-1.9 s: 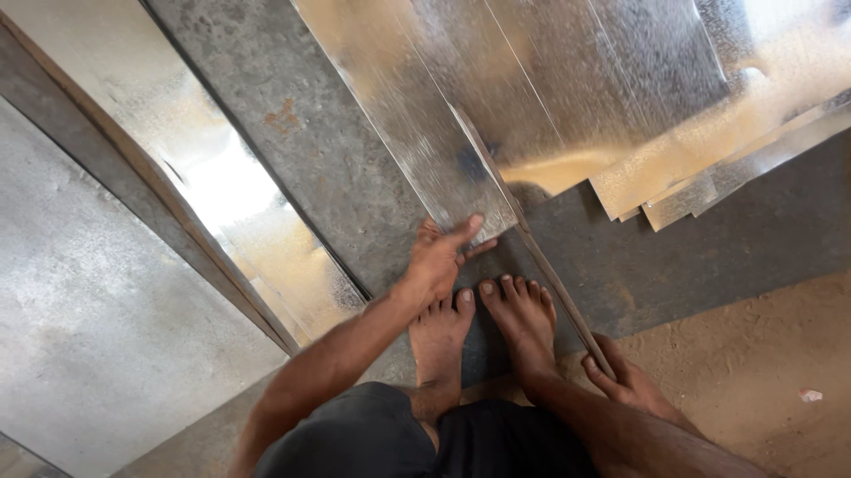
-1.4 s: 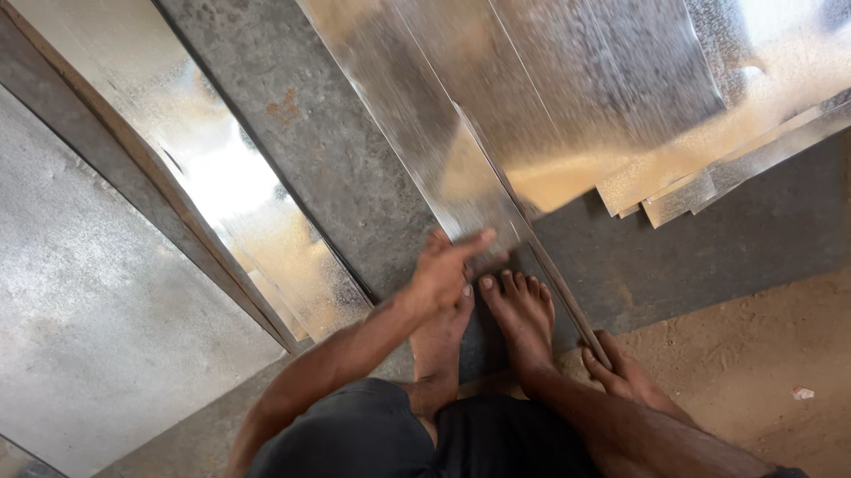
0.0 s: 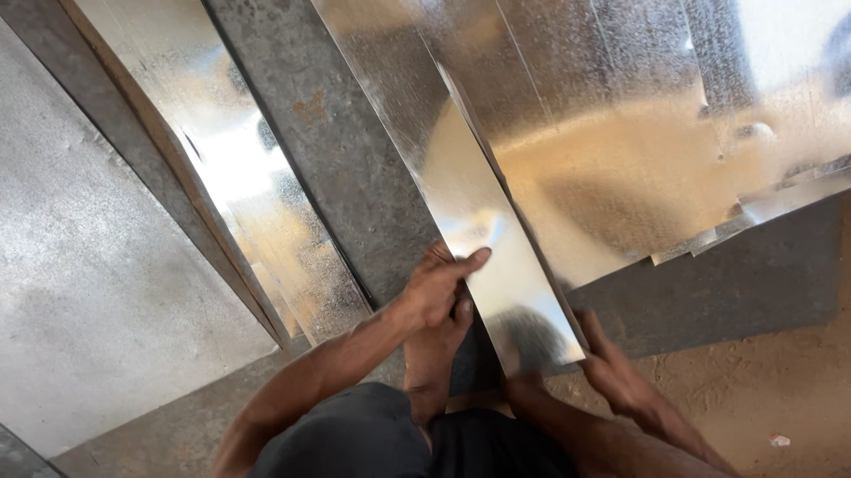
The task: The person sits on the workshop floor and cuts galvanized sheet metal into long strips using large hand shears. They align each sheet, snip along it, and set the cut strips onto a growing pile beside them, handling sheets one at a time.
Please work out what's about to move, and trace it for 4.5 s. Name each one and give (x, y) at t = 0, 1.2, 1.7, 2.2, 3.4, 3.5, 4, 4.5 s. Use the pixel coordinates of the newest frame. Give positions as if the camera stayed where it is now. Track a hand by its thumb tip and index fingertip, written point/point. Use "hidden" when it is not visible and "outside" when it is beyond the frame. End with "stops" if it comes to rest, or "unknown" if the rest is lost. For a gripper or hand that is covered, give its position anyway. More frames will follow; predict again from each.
large metal hand shears: (511, 202) (520, 216) (480, 158) (520, 230) (481, 172) (481, 168) (486, 170) (455, 160)
long galvanized metal strip: (452, 173) (439, 179) hidden (444, 237) (424, 225) (427, 230) (423, 255) (311, 246)
left hand: (486, 256)/(490, 255) (483, 259)/(492, 254) (303, 240)/(350, 239) (431, 222)/(457, 221) (481, 263)/(485, 252) (485, 256)/(487, 251) (479, 262)/(481, 250) (355, 168)/(355, 156)
right hand: (563, 336)/(565, 315) (531, 262)/(534, 238) (523, 273)/(536, 264) (568, 343)/(580, 348) (553, 302)/(561, 271) (553, 302)/(558, 290) (543, 264)/(548, 250) (509, 297)/(538, 285)

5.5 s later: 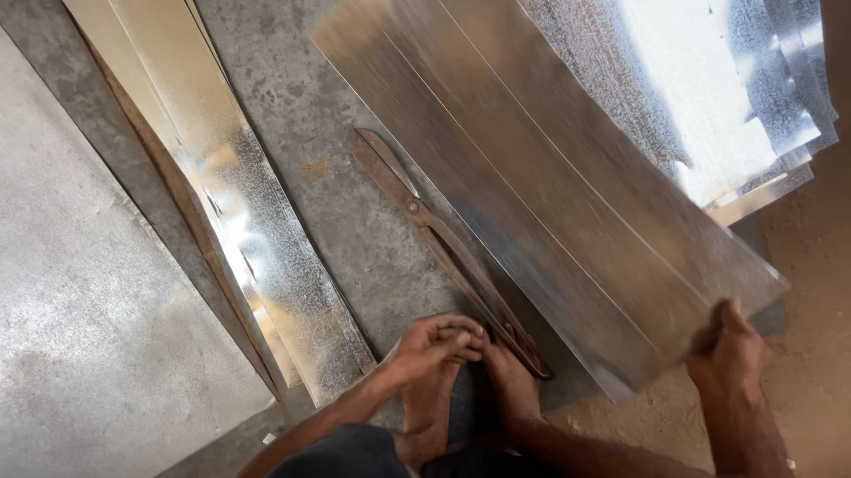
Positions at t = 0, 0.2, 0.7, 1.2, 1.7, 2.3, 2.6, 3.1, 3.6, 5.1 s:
large metal hand shears: (436, 236) (436, 236) (499, 292) (523, 304) (512, 284) (511, 289) (511, 286) (512, 279) (508, 272) (473, 225)
scored galvanized metal sheet: (539, 186) (501, 163) (461, 139) (451, 137) (468, 154) (480, 149) (482, 149) (522, 200) stops
long galvanized metal strip: hidden hidden hidden hidden hidden hidden hidden (408, 184) (421, 206) (427, 214)
left hand: (459, 329)/(471, 316) (417, 273)/(470, 281) (440, 252)/(440, 239) (430, 204)/(423, 195) (444, 221)/(437, 208) (441, 218)/(439, 211) (443, 222)/(435, 213) (462, 257)/(459, 252) (470, 286)/(475, 279) (473, 293)/(473, 294)
right hand: (732, 309)/(721, 310) (665, 281)/(641, 286) (514, 334)/(534, 314) (487, 352)/(486, 334) (490, 352)/(485, 339) (563, 410)/(572, 426) (562, 406)/(567, 412) (565, 390)/(579, 409) (560, 383)/(562, 383) (555, 371)/(548, 347)

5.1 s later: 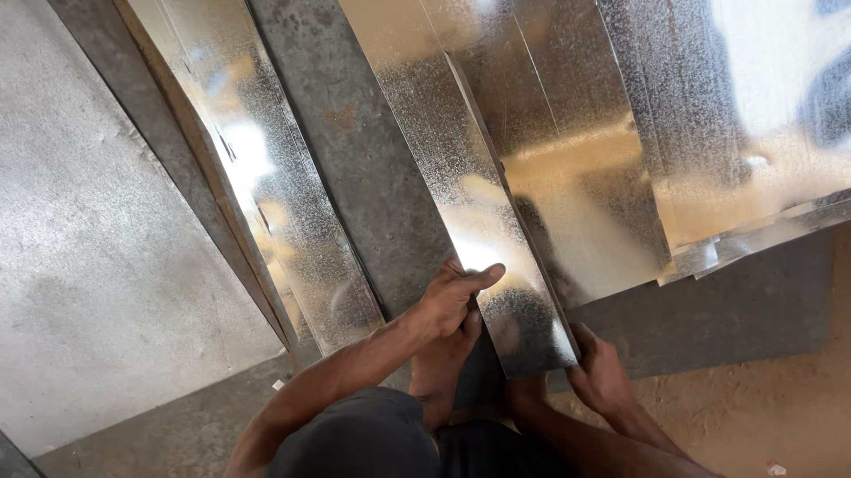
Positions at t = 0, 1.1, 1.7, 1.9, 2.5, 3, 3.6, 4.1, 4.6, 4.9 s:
large metal hand shears: (508, 197) (497, 157) (531, 236) (538, 235) (534, 227) (522, 198) (502, 167) (472, 181) (471, 192) (471, 192)
scored galvanized metal sheet: (558, 146) (558, 146) (558, 146) (558, 146) (558, 146) (558, 146) (558, 146) (558, 146) (578, 210) (579, 177)
long galvanized metal strip: (459, 179) (470, 202) (479, 230) (487, 219) (493, 240) (493, 245) (493, 250) (337, 200) (279, 187) (277, 193)
left hand: (497, 271)/(497, 272) (460, 246)/(478, 244) (430, 257)/(477, 277) (472, 202)/(482, 198) (497, 244)/(498, 230) (508, 277)/(511, 265) (508, 293)/(512, 278) (327, 136)/(320, 146) (273, 138)/(213, 118) (478, 294)/(494, 271)
right hand: (567, 356)/(563, 329) (535, 269)/(544, 255) (573, 358)/(587, 368) (577, 356)/(585, 365) (575, 349)/(581, 356) (566, 319)/(568, 297) (550, 286)/(551, 260) (520, 315)/(546, 302) (659, 309)/(702, 299) (732, 237)/(720, 256)

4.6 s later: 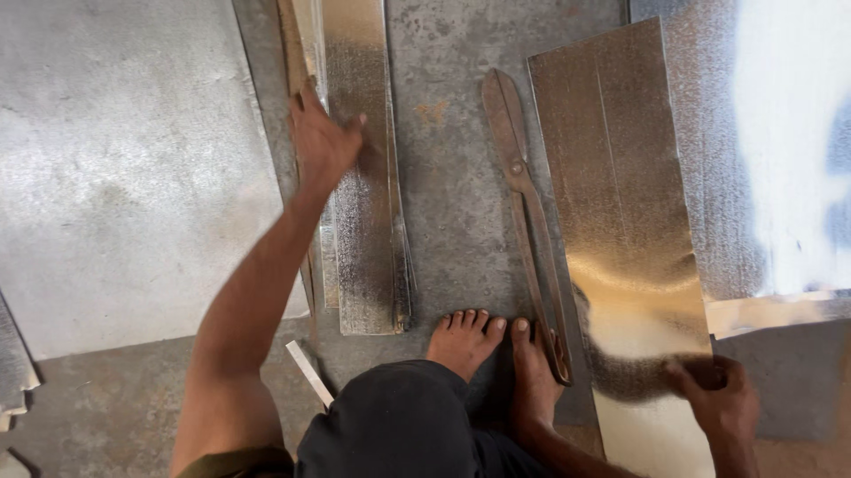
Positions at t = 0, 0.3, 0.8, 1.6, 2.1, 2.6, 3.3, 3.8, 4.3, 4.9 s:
large metal hand shears: (525, 210) (525, 210) (525, 210) (578, 311) (576, 285) (571, 289) (571, 288) (576, 284) (575, 282) (568, 267)
scored galvanized metal sheet: (625, 246) (643, 204) (523, 133) (546, 112) (567, 139) (579, 135) (641, 154) stops
long galvanized metal strip: (362, 159) (384, 154) stops
long galvanized metal strip: hidden hidden hidden hidden hidden hidden (509, 164) (513, 187) (518, 196) (522, 216)
left hand: (365, 119)/(322, 88) (517, 299)/(531, 286) (488, 234)/(497, 231) (522, 174)/(516, 162) (528, 205)/(535, 194) (522, 196)/(518, 191) (530, 260)/(531, 253) (538, 321)/(538, 319) (526, 247)/(527, 241) (533, 281)/(534, 277)
right hand: (673, 368)/(715, 369) (763, 301)/(749, 317) (583, 324)/(595, 318) (583, 442)/(588, 416) (575, 422)/(576, 414) (577, 419)/(574, 429) (579, 416)/(579, 428) (587, 414)/(583, 412) (583, 412)/(587, 410) (578, 398)/(581, 400)

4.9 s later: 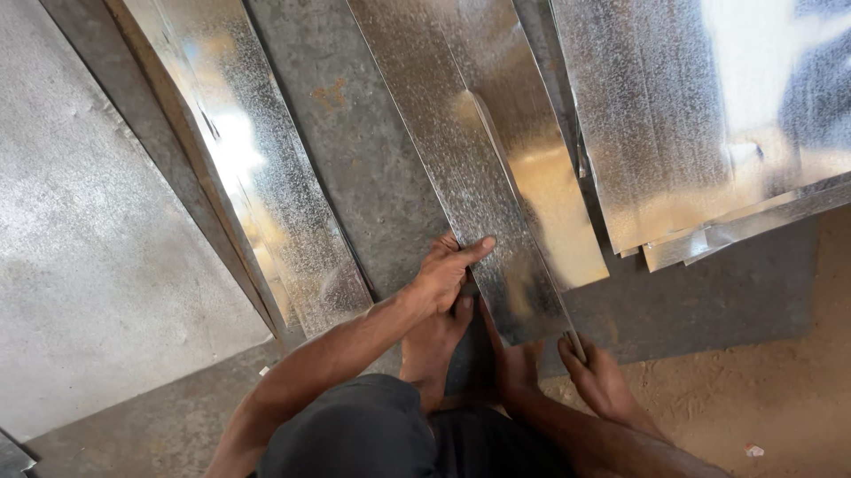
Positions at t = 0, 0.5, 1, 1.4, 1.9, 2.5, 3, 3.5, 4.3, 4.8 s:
large metal hand shears: (525, 223) (513, 192) (499, 147) (493, 137) (501, 178) (535, 225) (535, 214) (526, 183) (512, 155) (478, 158)
long galvanized metal strip: (465, 179) (467, 186) (460, 172) (464, 164) (432, 195) (487, 214) (490, 228) (498, 241) (487, 237) (334, 167)
left hand: (490, 248)/(492, 242) (496, 269)/(501, 263) (489, 258)/(492, 260) (487, 250)/(496, 252) (377, 259)/(430, 271) (489, 219)/(490, 208) (500, 242)/(500, 230) (511, 275)/(511, 263) (504, 294)/(504, 287) (319, 116)/(311, 125)
right hand: (562, 347)/(566, 345) (564, 353)/(560, 326) (545, 285)/(551, 249) (527, 270)/(540, 242) (548, 313)/(560, 313) (578, 365)/(575, 346) (571, 339)/(584, 359) (564, 319)/(570, 308) (555, 272)/(560, 265) (511, 306)/(541, 290)

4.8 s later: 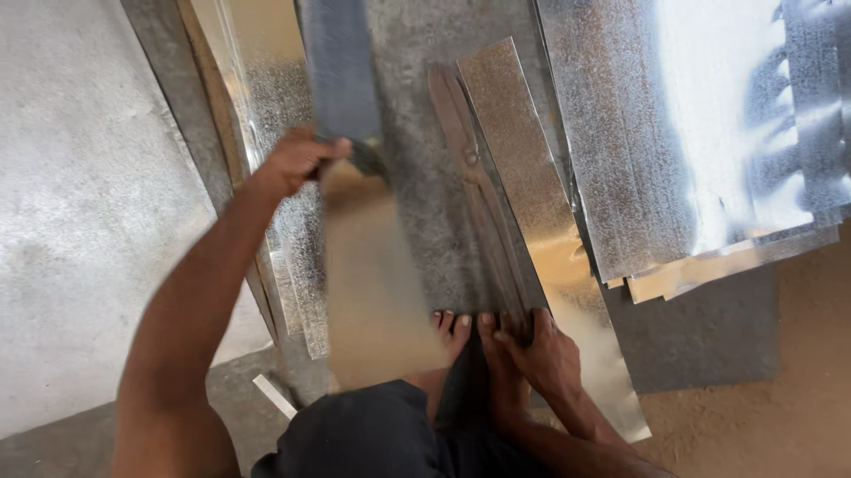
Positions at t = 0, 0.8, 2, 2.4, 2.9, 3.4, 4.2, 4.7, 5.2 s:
large metal hand shears: (484, 193) (477, 201) (477, 201) (477, 201) (477, 201) (531, 271) (545, 276) (541, 281) (536, 286)
scored galvanized metal sheet: (548, 232) (553, 190) hidden hidden hidden hidden hidden hidden hidden
long galvanized metal strip: (359, 186) (292, 165) hidden hidden hidden hidden hidden hidden hidden
wide scored galvanized metal sheet: (672, 133) (672, 133) (671, 161) (606, 156) (527, 127) (553, 127) (556, 151) (552, 152) (549, 152)
left hand: (349, 143)/(341, 151) (478, 296)/(475, 244) (420, 238)/(406, 204) (494, 227)/(509, 239) (451, 251)/(453, 249) (476, 221)/(477, 215) (487, 217)/(486, 202) (485, 214)/(481, 203) (481, 212)/(477, 203)
right hand: (506, 333)/(534, 320) (614, 292)/(615, 295) (729, 248)/(718, 254) (609, 300)/(596, 304) (539, 294)/(532, 294) (542, 356)/(559, 342) (484, 334)/(487, 336) (555, 422)/(559, 422) (548, 426)/(560, 449)

